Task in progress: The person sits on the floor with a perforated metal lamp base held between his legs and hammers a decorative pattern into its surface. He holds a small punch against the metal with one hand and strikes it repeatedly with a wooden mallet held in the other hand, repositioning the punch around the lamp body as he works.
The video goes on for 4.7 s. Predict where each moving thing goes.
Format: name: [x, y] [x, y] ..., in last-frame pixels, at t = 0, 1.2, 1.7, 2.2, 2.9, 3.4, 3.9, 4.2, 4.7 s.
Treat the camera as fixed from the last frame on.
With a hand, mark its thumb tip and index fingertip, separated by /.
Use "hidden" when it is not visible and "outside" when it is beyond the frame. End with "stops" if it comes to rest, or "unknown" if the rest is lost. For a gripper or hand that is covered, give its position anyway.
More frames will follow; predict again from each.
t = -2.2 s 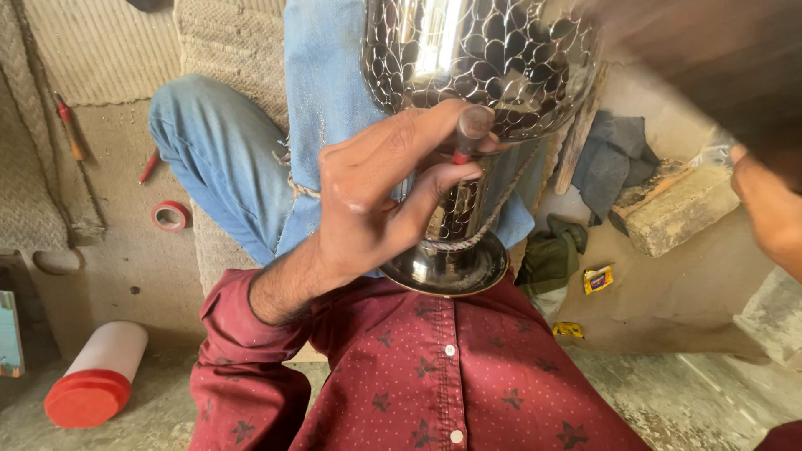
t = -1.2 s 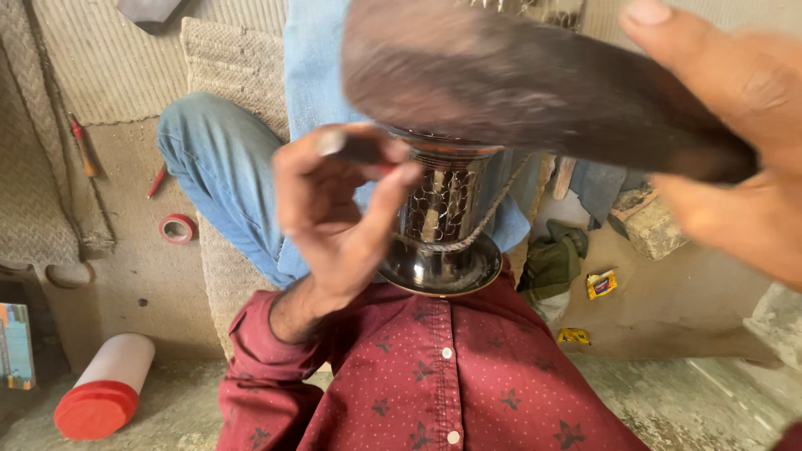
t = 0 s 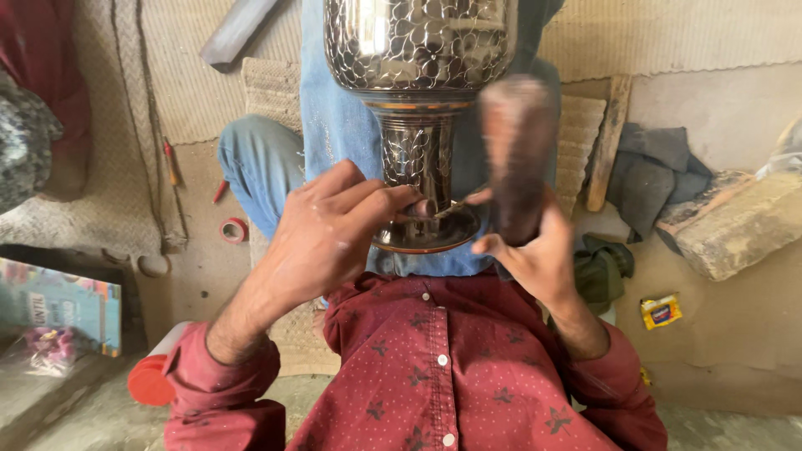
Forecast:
small metal punch with red band: [414, 205] [620, 125] [637, 149] [652, 198] [696, 203] [741, 158] [727, 114] [668, 114] [629, 124]
dark wooden mallet stick: [518, 157] [660, 193] [620, 172] [660, 222] [666, 223] [766, 223] outside [686, 113] [636, 88]
left hand: [373, 217]/[407, 191] [577, 124]/[599, 110] [579, 145]/[624, 129] [621, 175]/[647, 176] [657, 186]/[700, 187] [667, 166]/[753, 137] [619, 151]/[742, 97] [632, 132]/[691, 84] [623, 126]/[620, 108]
right hand: [474, 247]/[502, 196] [594, 243]/[655, 211] [579, 237]/[659, 202] [596, 252]/[680, 234] [628, 254]/[723, 237] [684, 237]/outside [758, 192]/[790, 176] [772, 162]/[788, 152] [750, 117]/[758, 98]

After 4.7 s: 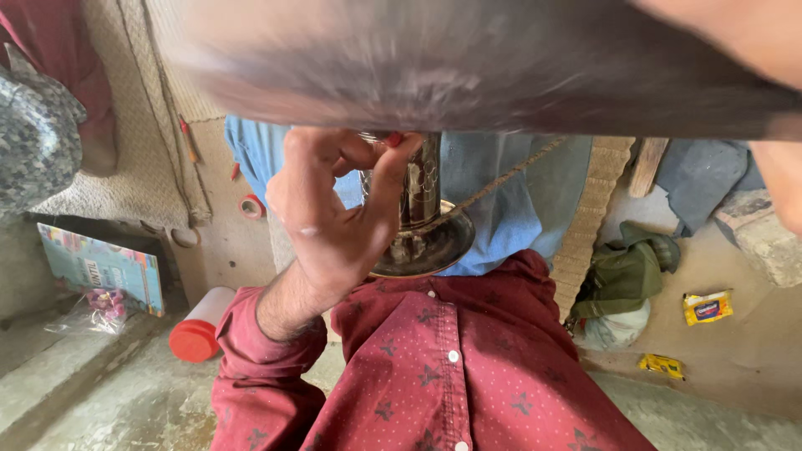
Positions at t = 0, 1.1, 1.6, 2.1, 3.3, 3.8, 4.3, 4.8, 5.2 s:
small metal punch with red band: [392, 138] [402, 175] [526, 161] [501, 168] [499, 217] [496, 236] [477, 188] [413, 158] [366, 160]
dark wooden mallet stick: [501, 69] [689, 117] [648, 174] [646, 256] [561, 194] [627, 249] [568, 170] [720, 129] [726, 80]
left hand: [405, 135]/[358, 128] [392, 167]/[393, 149] [454, 173]/[520, 133] [444, 179]/[499, 145] [449, 219]/[503, 198] [451, 230]/[508, 218] [418, 200]/[475, 164] [408, 173]/[416, 143] [379, 171]/[362, 144]
right hand: [623, 101]/[628, 79] [639, 180]/[675, 142] [570, 232]/[657, 200] [592, 244]/[694, 230] [539, 243]/[610, 226] [551, 251]/[621, 239] [586, 222]/[638, 179] [648, 175]/[660, 176] [655, 144]/[664, 129]

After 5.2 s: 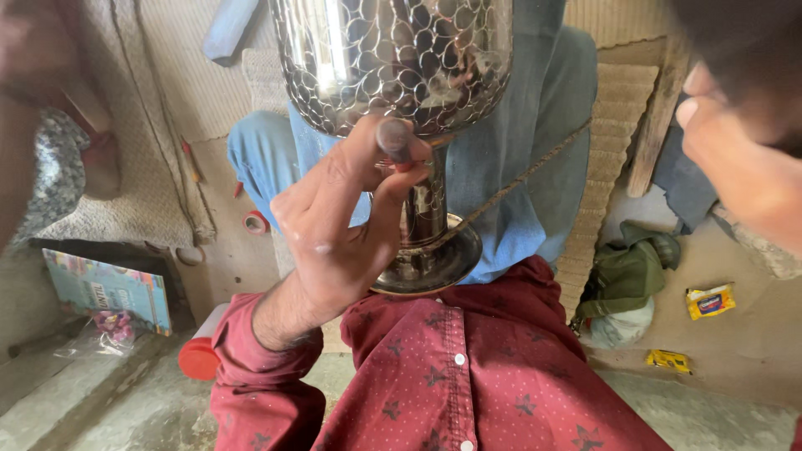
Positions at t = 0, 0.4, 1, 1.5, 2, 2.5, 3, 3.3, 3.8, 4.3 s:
small metal punch with red band: [397, 148] [412, 160] [431, 175] [491, 170] [488, 178] [502, 200] [491, 201] [466, 175] [433, 165] [453, 162]
dark wooden mallet stick: [746, 50] [398, 89] [605, 114] [690, 198] [590, 166] [644, 184] [595, 182] [638, 152] [623, 95] [600, 106]
left hand: [408, 160]/[395, 131] [382, 177]/[346, 164] [427, 177]/[426, 154] [435, 185]/[490, 155] [439, 190]/[490, 160] [445, 207]/[516, 171] [438, 210]/[496, 173] [427, 192]/[462, 156] [432, 180]/[432, 143] [454, 185]/[458, 144]
right hand: [675, 120]/[683, 104] [639, 144]/[625, 83] [631, 181]/[689, 103] [621, 215]/[684, 201] [606, 222]/[671, 182] [574, 235]/[641, 196] [594, 236]/[674, 202] [609, 213]/[660, 156] [672, 161]/[673, 67] [732, 151]/[676, 40]

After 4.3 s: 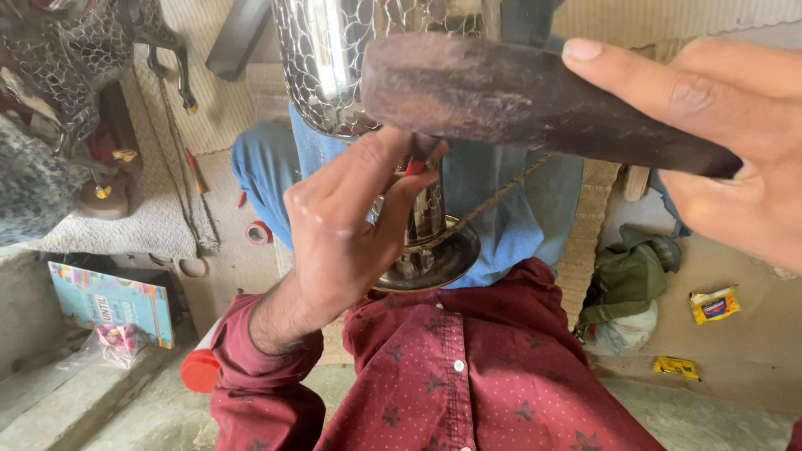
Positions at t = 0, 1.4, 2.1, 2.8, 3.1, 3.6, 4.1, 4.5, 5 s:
small metal punch with red band: [419, 153] [488, 253] [495, 190] [457, 186] [441, 175] [454, 181] [478, 203] [474, 199] [434, 172]
dark wooden mallet stick: [545, 103] [657, 271] [637, 277] [672, 218] [685, 190] [706, 190] [588, 168] [590, 155] [605, 105]
left hand: [423, 174]/[418, 136] [429, 240]/[511, 235] [454, 198]/[500, 173] [440, 204]/[455, 167] [436, 199]/[435, 147] [437, 201]/[446, 157] [453, 218]/[496, 168] [443, 208]/[484, 165] [429, 194]/[428, 156]
right hand: [663, 140]/[593, 45] [586, 261]/[640, 255] [542, 267]/[651, 227] [585, 253]/[653, 224] [613, 232]/[687, 195] [652, 198]/[672, 187] [618, 226]/[665, 173] [625, 221]/[679, 152] [670, 176]/[651, 83]

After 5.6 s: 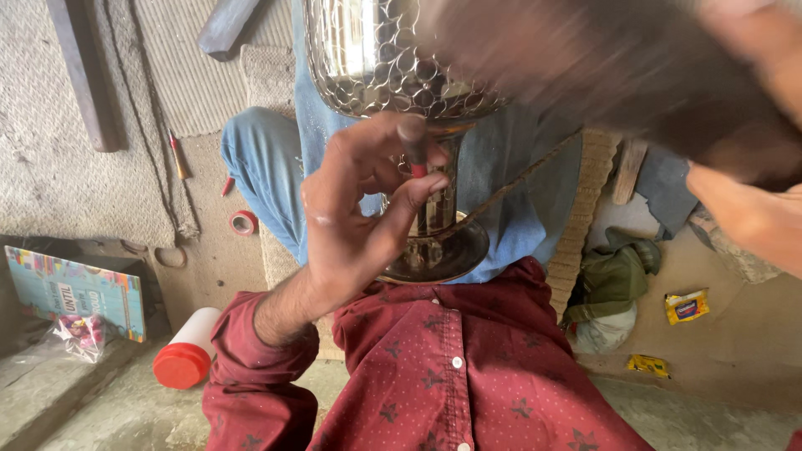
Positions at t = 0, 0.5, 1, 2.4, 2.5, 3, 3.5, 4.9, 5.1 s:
small metal punch with red band: [416, 150] [463, 167] [493, 193] [500, 220] [501, 223] [474, 208] [450, 189] [497, 258] [460, 178]
dark wooden mallet stick: [627, 78] [747, 130] [724, 185] [699, 239] [687, 297] [699, 176] [691, 255] [619, 256] [666, 214]
left hand: [437, 175]/[414, 131] [454, 187]/[466, 140] [472, 218]/[519, 165] [466, 225]/[539, 193] [461, 225]/[541, 199] [456, 220]/[493, 179] [444, 205]/[443, 165] [462, 248]/[541, 236] [458, 211]/[475, 154]
right hand: [718, 138]/[696, 68] [685, 189]/[701, 162] [635, 228]/[683, 204] [613, 266]/[730, 259] [626, 272]/[752, 278] [633, 239]/[695, 177] [672, 229]/[698, 202] [603, 259]/[672, 260] [625, 239]/[698, 217]

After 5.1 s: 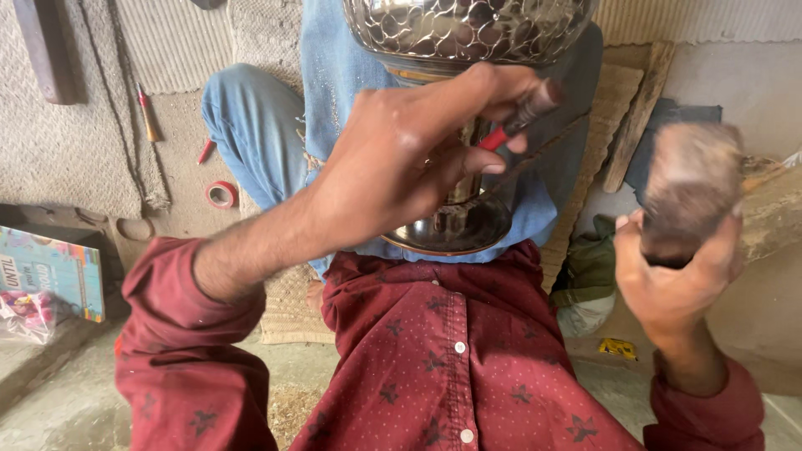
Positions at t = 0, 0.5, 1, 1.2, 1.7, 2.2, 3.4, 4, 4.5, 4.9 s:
small metal punch with red band: [511, 125] [509, 137] [441, 135] [427, 146] [412, 140] [461, 129] [514, 195] [479, 141] [418, 125] [391, 131]
dark wooden mallet stick: [689, 192] [771, 116] [581, 76] [558, 90] [719, 34] [714, 153] [741, 283] [754, 160] [590, 75] [537, 5]
left hand: [500, 167]/[540, 94] [481, 157]/[529, 94] [447, 150]/[431, 104] [440, 155]/[412, 114] [438, 154]/[392, 123] [464, 156]/[477, 94] [452, 192]/[559, 175] [466, 167]/[492, 110] [426, 139]/[411, 88] [420, 147]/[381, 112]
right hand: [640, 219]/[730, 193] [693, 185]/[713, 183] [711, 133]/[693, 63] [683, 125]/[650, 36] [713, 137]/outside [615, 241]/[725, 104] [626, 248]/[719, 261] [660, 199]/[745, 118] [715, 124]/[718, 79] [693, 91]/[628, 57]

